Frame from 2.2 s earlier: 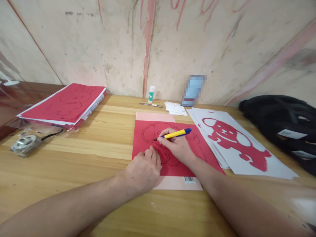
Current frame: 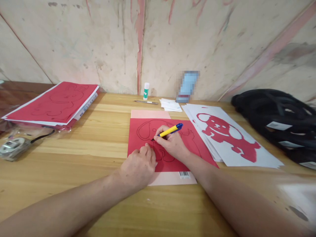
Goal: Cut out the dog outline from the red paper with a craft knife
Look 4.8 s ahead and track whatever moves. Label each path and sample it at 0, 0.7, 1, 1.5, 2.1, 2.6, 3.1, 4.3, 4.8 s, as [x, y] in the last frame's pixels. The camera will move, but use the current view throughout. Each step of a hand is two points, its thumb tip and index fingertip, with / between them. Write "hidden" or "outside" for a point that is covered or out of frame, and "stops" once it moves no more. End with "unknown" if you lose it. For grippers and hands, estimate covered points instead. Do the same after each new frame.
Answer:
left hand: [153, 161]/[152, 149] [153, 161]/[152, 149] [153, 162]/[152, 149] [152, 161]/[152, 149] [148, 153]/[149, 153] [143, 150]/[149, 151] [142, 147]/[151, 148] [139, 150]/[149, 150] [139, 151]/[148, 149]

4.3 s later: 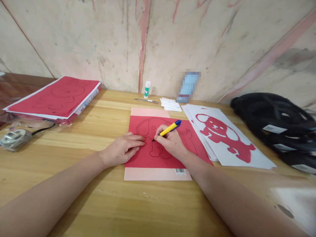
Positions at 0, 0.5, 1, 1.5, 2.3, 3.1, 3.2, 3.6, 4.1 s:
right hand: [156, 137]/[158, 137] [156, 138]/[158, 138] [156, 139]/[159, 139] [157, 140]/[159, 140] [156, 141]/[158, 141] [157, 143]/[158, 143] stops

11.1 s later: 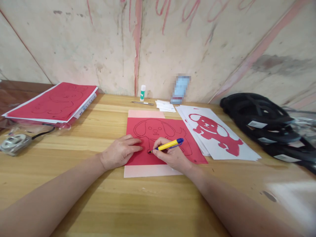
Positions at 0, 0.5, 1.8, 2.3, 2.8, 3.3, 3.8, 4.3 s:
yellow and blue craft knife: [167, 145] [167, 146] [175, 139] [174, 140] stops
left hand: [135, 148]/[144, 149] [135, 148]/[144, 149] [140, 155]/[149, 156] stops
right hand: [153, 151]/[156, 151] [155, 151]/[158, 152] [161, 143]/[164, 143] [161, 143]/[162, 144] stops

